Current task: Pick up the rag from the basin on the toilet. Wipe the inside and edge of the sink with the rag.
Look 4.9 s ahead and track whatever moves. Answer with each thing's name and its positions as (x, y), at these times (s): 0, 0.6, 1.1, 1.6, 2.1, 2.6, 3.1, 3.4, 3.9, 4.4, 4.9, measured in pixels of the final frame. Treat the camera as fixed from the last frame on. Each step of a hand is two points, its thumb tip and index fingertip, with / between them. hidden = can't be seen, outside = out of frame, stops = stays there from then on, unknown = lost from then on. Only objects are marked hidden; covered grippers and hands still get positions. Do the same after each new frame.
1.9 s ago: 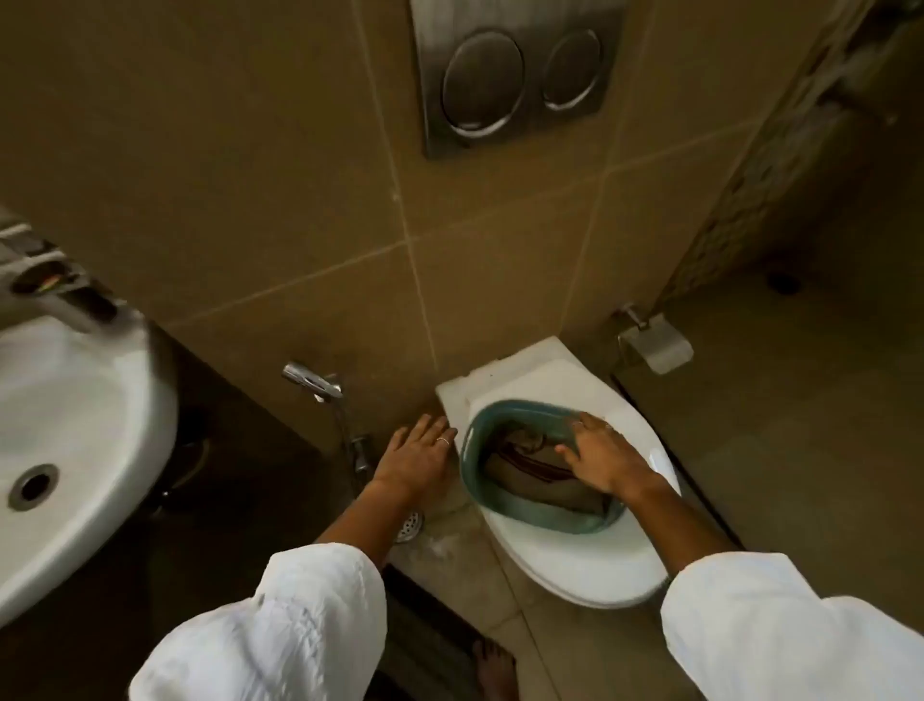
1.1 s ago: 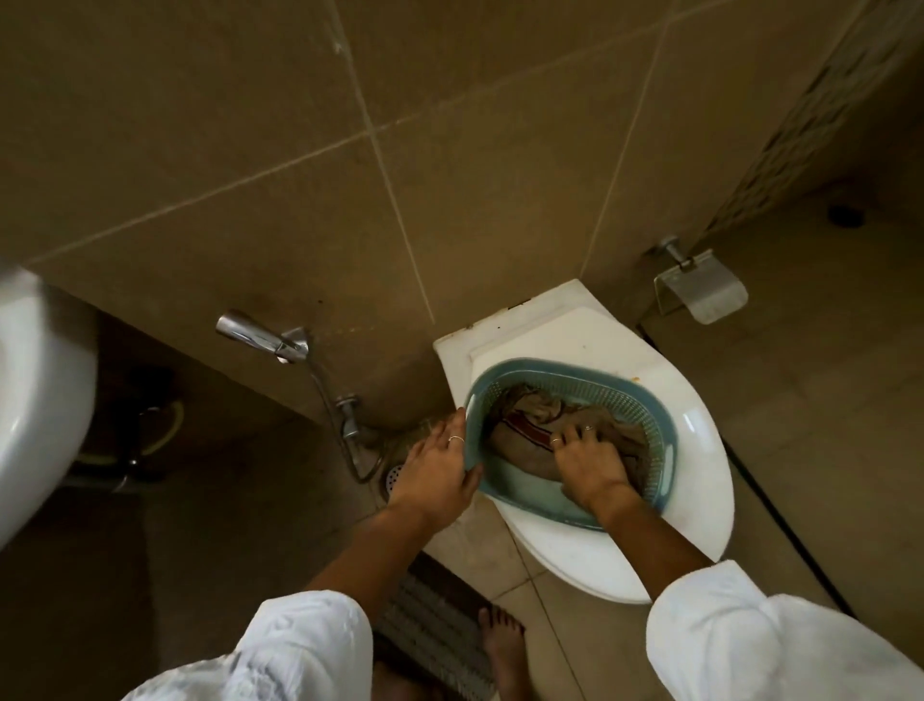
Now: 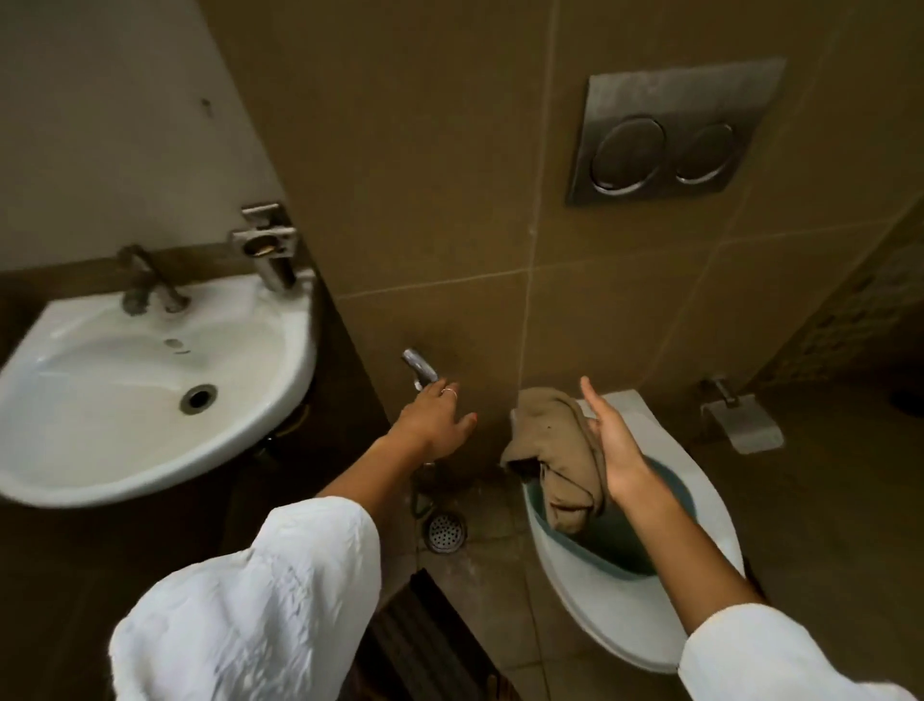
brown rag with red stripe: (556, 455) (297, 447) (182, 390) (137, 462) (102, 459) (30, 441) (97, 385) (126, 412) (164, 432) (146, 394) (195, 407)
left hand: (475, 413)/(453, 380) (185, 432)/(172, 412) outside outside outside/(5, 452) outside outside outside (22, 419)/outside stops
right hand: (572, 387)/(541, 415) (255, 387)/(258, 404) (116, 328)/(124, 349) (95, 490)/(101, 471) (75, 491)/(50, 471) outside (47, 406)/(54, 376) (88, 440)/(78, 413) (130, 460)/(116, 445) (114, 424)/(107, 400) (165, 428)/(166, 427)

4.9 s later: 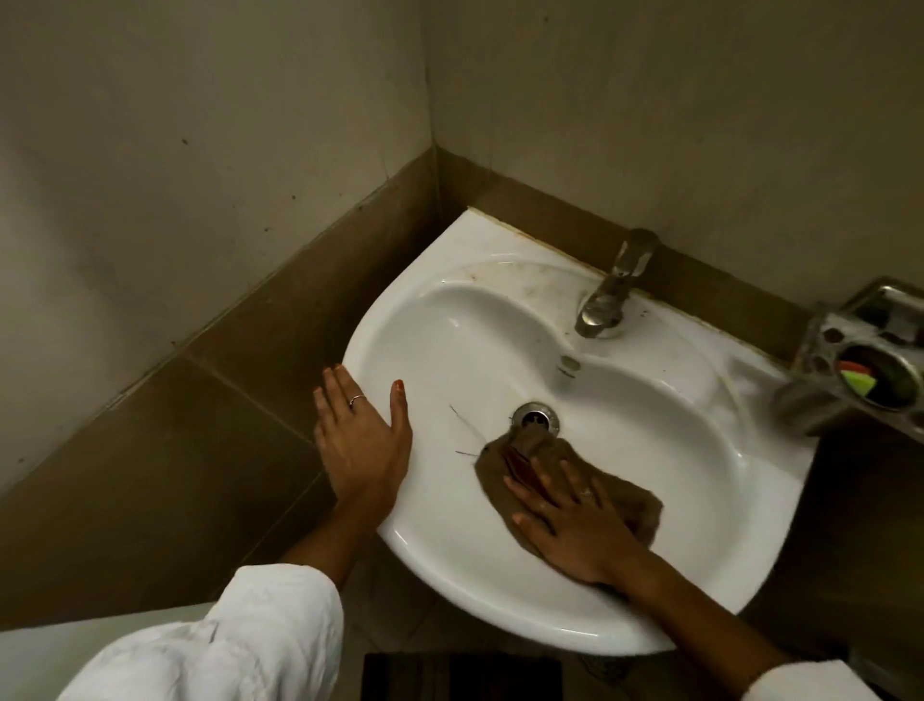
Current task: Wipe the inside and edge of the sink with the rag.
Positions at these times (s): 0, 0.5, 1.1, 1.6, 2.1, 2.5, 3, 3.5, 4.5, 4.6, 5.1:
brown rag with red stripe: (560, 494) (549, 452) (607, 451) (477, 400) (543, 403) (521, 383) (473, 452) (670, 493) (538, 564) (587, 583) (707, 463)
right hand: (524, 517)/(503, 469) (495, 480)/(500, 426) (553, 481)/(553, 431) (434, 419)/(444, 374) (498, 396)/(522, 368) (476, 381)/(492, 349) (429, 477)/(423, 433) (610, 522)/(594, 477) (486, 569)/(467, 528) (534, 598)/(511, 551) (661, 487)/(657, 467)

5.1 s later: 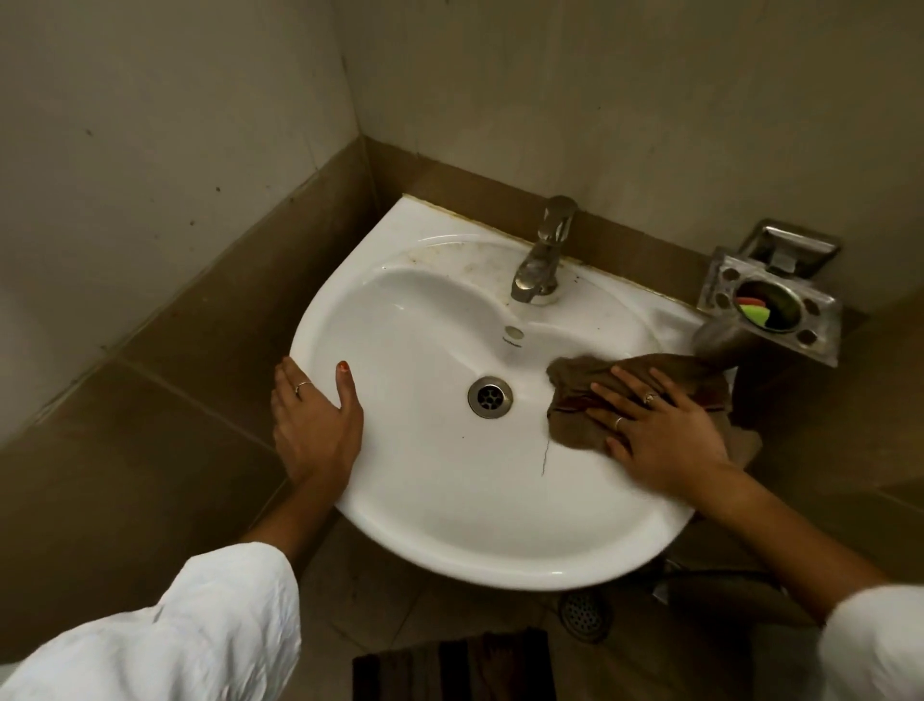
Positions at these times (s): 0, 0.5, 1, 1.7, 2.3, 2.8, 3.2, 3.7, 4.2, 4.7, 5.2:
brown rag with red stripe: (642, 408) (494, 385) (424, 311) (454, 259) (430, 243) (469, 260) (482, 264) (496, 295) (621, 341) (600, 325) (611, 331)
right hand: (604, 435)/(602, 420) (472, 400)/(469, 380) (409, 331)/(406, 301) (422, 287)/(432, 246) (381, 270)/(390, 224) (431, 282)/(444, 240) (439, 286)/(453, 237) (479, 343)/(458, 291) (586, 350)/(592, 315) (565, 289)/(579, 248) (565, 316)/(572, 283)

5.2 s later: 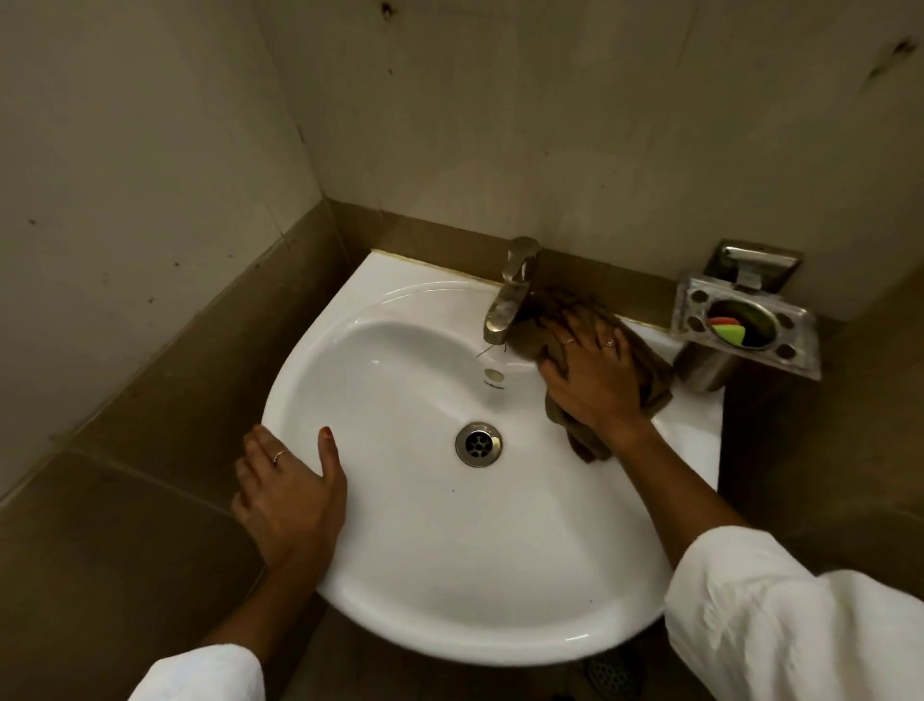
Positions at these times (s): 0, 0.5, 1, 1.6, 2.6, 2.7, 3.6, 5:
brown rag with red stripe: (592, 364) (614, 387) (646, 410) (652, 409) (527, 516) (490, 506) (493, 635) (670, 435)
left hand: (324, 434)/(256, 428) (326, 430)/(261, 415) (344, 440)/(298, 412) (344, 437)/(303, 416) (308, 428)/(287, 411) (309, 429)/(290, 411) (282, 437)/(298, 427) (294, 434)/(303, 441)
right hand: (543, 354)/(547, 320) (562, 378)/(581, 347) (590, 396)/(622, 357) (597, 396)/(620, 349) (487, 515)/(484, 473) (453, 505)/(445, 463) outside/(428, 630) (644, 418)/(651, 378)

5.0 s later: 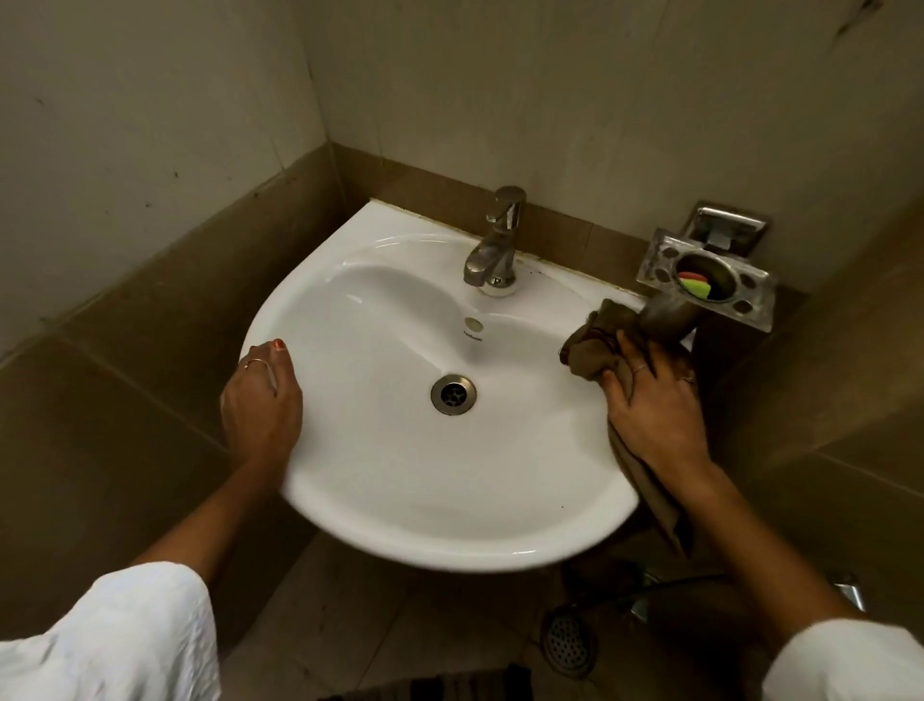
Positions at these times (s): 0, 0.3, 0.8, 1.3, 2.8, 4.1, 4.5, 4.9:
brown rag with red stripe: (632, 390) (625, 372) (570, 327) (566, 328) (363, 402) (584, 484) (436, 477) (397, 365)
left hand: (271, 346)/(282, 360) (278, 347)/(285, 360) (284, 347)/(284, 351) (283, 347)/(284, 352) (274, 337)/(279, 331) (276, 342)/(282, 346) (271, 338)/(282, 339) (271, 339)/(275, 328)
right hand: (608, 370)/(622, 337) (579, 360)/(599, 316) (520, 304)/(531, 281) (520, 322)/(526, 286) (319, 395)/(318, 352) (536, 492)/(538, 492) (374, 467)/(393, 431) (343, 349)/(375, 331)

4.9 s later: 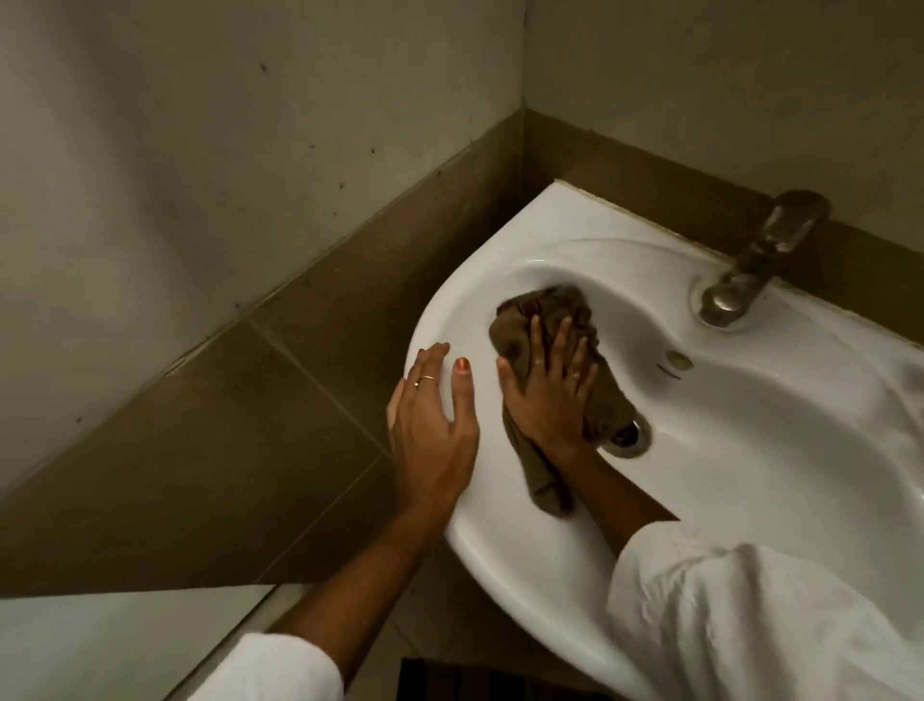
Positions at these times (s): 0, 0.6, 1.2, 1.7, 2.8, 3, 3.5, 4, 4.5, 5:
brown rag with red stripe: (557, 383) (540, 539) outside outside outside outside (762, 650) (490, 450) (479, 296) (426, 402)
left hand: (458, 364)/(448, 336) (439, 356)/(413, 328) (475, 392)/(428, 350) (479, 391)/(430, 359) (474, 389)/(430, 363) (475, 390)/(431, 362) (458, 388)/(419, 365) (367, 353)/(388, 353) (364, 364)/(393, 362) (304, 381)/(365, 397)
right hand: (502, 358)/(534, 338) (467, 514)/(475, 441) outside/(777, 638) outside/(920, 437) (883, 450)/outside (867, 494)/outside (666, 604)/(656, 588) (437, 402)/(481, 380) (430, 264)/(468, 229) (377, 394)/(372, 372)

